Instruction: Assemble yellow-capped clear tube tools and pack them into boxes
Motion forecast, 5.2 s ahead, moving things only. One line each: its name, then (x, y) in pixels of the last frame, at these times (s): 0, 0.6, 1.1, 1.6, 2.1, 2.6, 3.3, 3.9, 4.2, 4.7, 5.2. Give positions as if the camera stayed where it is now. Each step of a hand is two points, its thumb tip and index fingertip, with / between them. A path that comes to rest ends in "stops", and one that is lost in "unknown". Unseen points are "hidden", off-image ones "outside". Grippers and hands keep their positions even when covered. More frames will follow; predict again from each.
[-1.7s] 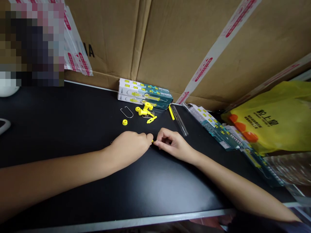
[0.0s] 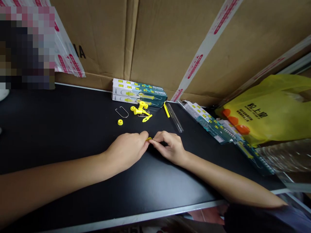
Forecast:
yellow rod with spring and hook: (149, 139) (150, 141) (146, 136) (148, 133) (146, 127) (148, 135) (148, 124) (137, 118) (143, 126) (140, 127) (143, 130)
flat yellow slotted piece: (147, 118) (147, 118) (147, 118) (147, 118) (147, 118) (147, 118) (147, 118) (147, 118) (152, 123) (160, 131) (158, 127)
left hand: (146, 141)/(142, 144) (150, 144)/(147, 149) (153, 135)/(149, 142) (149, 135)/(144, 137) (146, 129)/(142, 131) (148, 136)/(152, 126) (145, 117)/(146, 119) (142, 116)/(144, 116) (150, 125)/(151, 127) (148, 126)/(148, 128) (148, 132)/(150, 130)
right hand: (151, 142)/(156, 147) (153, 142)/(158, 144) (151, 142)/(154, 143) (159, 128)/(162, 132) (165, 126)/(169, 127) (154, 136)/(156, 142) (153, 141)/(154, 139) (157, 131)/(155, 134) (151, 133)/(146, 120) (155, 131)/(154, 127) (159, 128)/(158, 130)

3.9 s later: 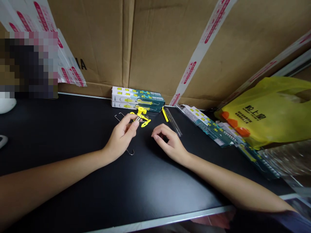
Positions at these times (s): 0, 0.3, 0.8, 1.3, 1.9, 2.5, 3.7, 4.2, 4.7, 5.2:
yellow rod with spring and hook: (135, 124) (140, 132) (138, 133) (141, 136) (146, 138) (147, 139) (149, 143) stops
flat yellow slotted piece: (146, 123) (151, 128) (159, 135) (156, 132) (158, 137) (158, 142) (152, 148) (155, 143) (155, 142) (152, 150)
left hand: (139, 123)/(141, 122) (147, 131)/(149, 133) (146, 131)/(146, 133) (146, 138)/(148, 136) (148, 139)/(148, 137) (148, 140)/(144, 141) (150, 144)/(147, 145) (148, 143)/(147, 143) (149, 142)/(148, 143) (151, 144)/(150, 146)
right hand: (155, 136)/(154, 139) (150, 139)/(145, 125) (154, 136)/(153, 132) (157, 133)/(157, 135) (158, 136)/(158, 137) (155, 143)/(156, 140) (154, 146)/(152, 155) (157, 142)/(155, 151) (156, 141)/(157, 150) (152, 148)/(153, 155)

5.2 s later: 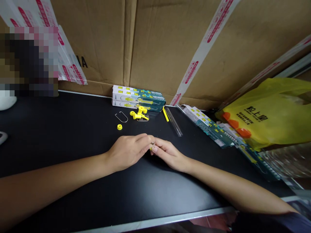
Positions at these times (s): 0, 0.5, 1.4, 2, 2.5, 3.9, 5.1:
yellow rod with spring and hook: (149, 140) (149, 140) (149, 142) (149, 139) (146, 137) (146, 138) (114, 136)
flat yellow slotted piece: (152, 149) (156, 141) (155, 143) (158, 139) (161, 140) (154, 140) (151, 144)
left hand: (151, 143)/(150, 145) (151, 141)/(148, 141) (151, 144)/(148, 144) (149, 140)/(145, 142) (148, 137)/(145, 138) (146, 140)/(144, 139) (146, 142)/(142, 144)
right hand: (152, 147)/(153, 155) (156, 140)/(158, 150) (155, 141)/(160, 152) (158, 140)/(156, 145) (157, 142)/(158, 140) (155, 144)/(157, 142) (151, 149)/(153, 148)

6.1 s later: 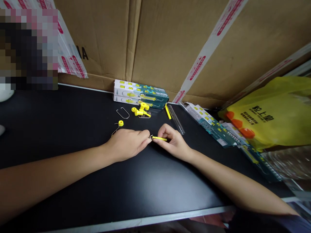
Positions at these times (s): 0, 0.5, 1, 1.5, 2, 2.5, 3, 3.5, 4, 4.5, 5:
yellow rod with spring and hook: (149, 138) (148, 140) (149, 136) (111, 131) (110, 131) (108, 135) (109, 136) (109, 136) (109, 135) (117, 135) (140, 134)
flat yellow slotted piece: (160, 138) (156, 134) (164, 136) (159, 139) (159, 139) (154, 138) (153, 137) (154, 133) (157, 132) (165, 138) (167, 137)
clear plastic tube: (176, 119) (176, 119) (176, 119) (176, 119) (176, 113) (168, 123) (174, 122) (175, 122) (180, 122) (183, 139) (185, 137)
left hand: (149, 140)/(141, 141) (149, 141)/(144, 140) (147, 138)/(147, 135) (147, 138)/(149, 133) (146, 138)/(148, 133) (140, 138)/(143, 137) (146, 140)/(141, 141) (148, 135)/(144, 136) (148, 137)/(145, 137) (142, 145)/(159, 128) (142, 136)/(157, 126)
right hand: (153, 142)/(161, 139) (155, 141)/(154, 130) (157, 134)/(162, 137) (165, 125)/(165, 127) (175, 119)/(176, 111) (168, 121)/(166, 117) (173, 119)/(176, 120) (174, 119)/(174, 121) (167, 126)/(161, 126) (157, 142)/(149, 137) (159, 139)/(153, 135)

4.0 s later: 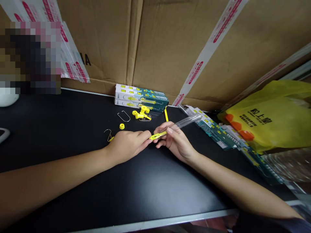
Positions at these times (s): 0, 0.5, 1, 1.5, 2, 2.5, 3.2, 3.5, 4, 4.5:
yellow rod with spring and hook: (111, 138) (119, 138) (141, 137) (148, 139) (152, 139) (154, 138) (163, 136) stops
flat yellow slotted piece: (158, 135) (165, 141) (168, 140) (175, 140) (181, 134) (185, 132) (197, 124) stops
clear plastic tube: (180, 125) (184, 142) (185, 140) (188, 140) (191, 132) (193, 130) (204, 122) (204, 122) (204, 123) (197, 123)
left hand: (149, 140)/(146, 140) (143, 148)/(159, 131) (143, 139)/(158, 129) (150, 141)/(157, 129) (150, 143)/(157, 129) (149, 139)/(160, 130) (150, 132)/(154, 134) (152, 139)/(159, 136) (154, 140)/(156, 145) (150, 142)/(157, 137)
right hand: (167, 130)/(162, 129) (158, 145)/(150, 140) (160, 142)/(154, 138) (162, 140)/(152, 135) (163, 137)/(158, 137) (167, 135)/(162, 135) (183, 128)/(179, 130) (184, 128)/(178, 131) (183, 130)/(177, 132) (168, 135)/(167, 133)

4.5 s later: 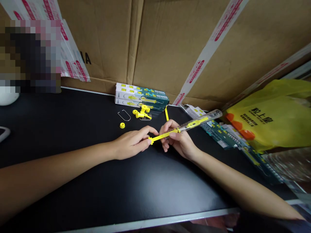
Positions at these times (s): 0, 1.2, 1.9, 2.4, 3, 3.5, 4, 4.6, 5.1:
flat yellow slotted piece: (197, 122) (205, 136) (207, 134) (208, 132) (209, 139) (208, 138) (202, 129) (204, 133) (205, 135)
clear plastic tube: (198, 122) (184, 138) (186, 136) (186, 135) (187, 139) (186, 139) (183, 132) (185, 136) (185, 137)
left hand: (151, 141)/(157, 137) (147, 143)/(155, 139) (148, 139)/(150, 138) (148, 142)/(148, 143) stops
right hand: (168, 134)/(167, 132) (157, 145)/(156, 139) (159, 141)/(158, 136) (159, 141)/(158, 136) (158, 144)/(159, 137) (159, 142)/(159, 136) (159, 141)/(157, 135) (161, 141)/(158, 138) (160, 142)/(159, 138)

